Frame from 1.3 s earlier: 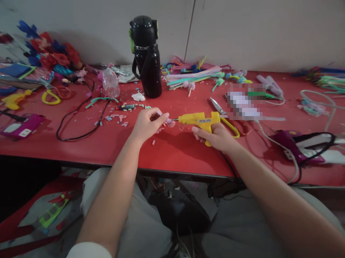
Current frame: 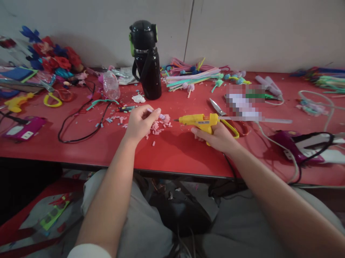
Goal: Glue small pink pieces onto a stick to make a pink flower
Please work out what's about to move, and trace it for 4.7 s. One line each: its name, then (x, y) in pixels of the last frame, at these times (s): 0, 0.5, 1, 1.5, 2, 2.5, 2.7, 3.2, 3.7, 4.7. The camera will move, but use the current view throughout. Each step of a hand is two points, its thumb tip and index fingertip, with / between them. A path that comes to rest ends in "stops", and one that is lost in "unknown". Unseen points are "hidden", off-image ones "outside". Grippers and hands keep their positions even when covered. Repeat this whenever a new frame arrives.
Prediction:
stick with pink flower head: (164, 118) (158, 113) (152, 111) (150, 108) (154, 110) (154, 110) (155, 110) (154, 109) (155, 110) (191, 133)
left hand: (161, 110)/(155, 120) (153, 105)/(147, 117) (146, 103)/(142, 115) (145, 99)/(140, 114) (148, 101)/(143, 115) (148, 101)/(143, 114) (147, 102)/(143, 115) (148, 100)/(143, 115) (149, 101)/(145, 115) (191, 127)/(187, 134)
right hand: (192, 129)/(197, 135) (199, 127)/(214, 128) (173, 140)/(170, 140) (161, 128)/(161, 130) (169, 132)/(168, 132) (159, 129)/(154, 130) (156, 130)/(154, 129) (153, 130)/(152, 131) (165, 129)/(162, 126) (192, 121)/(195, 127)

